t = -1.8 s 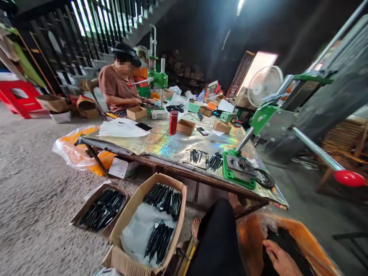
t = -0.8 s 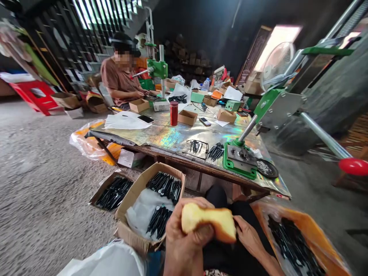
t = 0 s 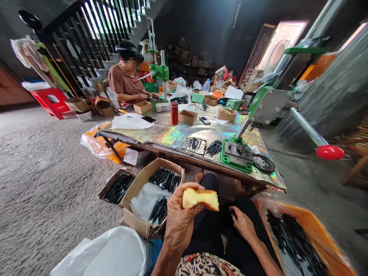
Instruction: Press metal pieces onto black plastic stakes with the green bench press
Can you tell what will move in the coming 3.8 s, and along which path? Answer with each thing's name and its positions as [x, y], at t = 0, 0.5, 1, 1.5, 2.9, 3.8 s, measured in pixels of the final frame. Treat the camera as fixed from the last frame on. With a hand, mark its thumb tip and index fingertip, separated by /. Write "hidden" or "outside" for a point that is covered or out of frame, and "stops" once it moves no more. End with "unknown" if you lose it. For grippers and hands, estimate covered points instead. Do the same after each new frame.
partly eaten yellow apple piece: [201, 199] [192, 201] [199, 208] [197, 204] [213, 218] [214, 217]
left hand: [205, 203]/[196, 187] [193, 204]/[188, 190] [199, 209]/[195, 198] [201, 207]/[196, 196] [213, 221]/[214, 208] [211, 220]/[214, 205]
right hand: [233, 214]/[228, 209] [234, 217]/[228, 215] [239, 221]/[233, 216] [236, 218]/[232, 215] [235, 221]/[229, 213] [234, 222]/[228, 216]

